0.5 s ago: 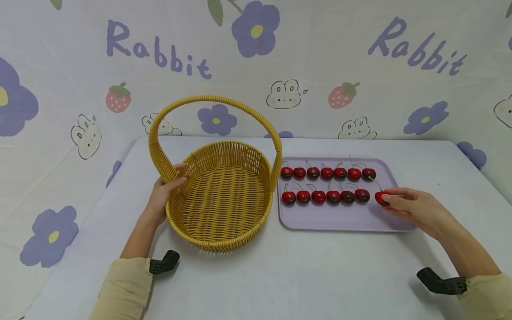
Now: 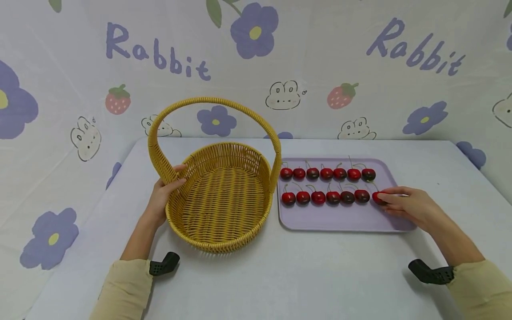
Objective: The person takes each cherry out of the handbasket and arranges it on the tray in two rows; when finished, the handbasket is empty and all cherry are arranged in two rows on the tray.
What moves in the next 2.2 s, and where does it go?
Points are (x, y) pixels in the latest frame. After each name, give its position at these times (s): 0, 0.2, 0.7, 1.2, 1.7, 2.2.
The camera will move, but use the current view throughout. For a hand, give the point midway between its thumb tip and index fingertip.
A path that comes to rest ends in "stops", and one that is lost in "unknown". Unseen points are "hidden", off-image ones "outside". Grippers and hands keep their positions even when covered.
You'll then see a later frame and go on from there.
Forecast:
left hand: (198, 172) (198, 171) (198, 171) (198, 171) (198, 171) (177, 159)
right hand: (371, 192) (370, 191) (370, 191) (372, 189) (375, 187) (399, 173)

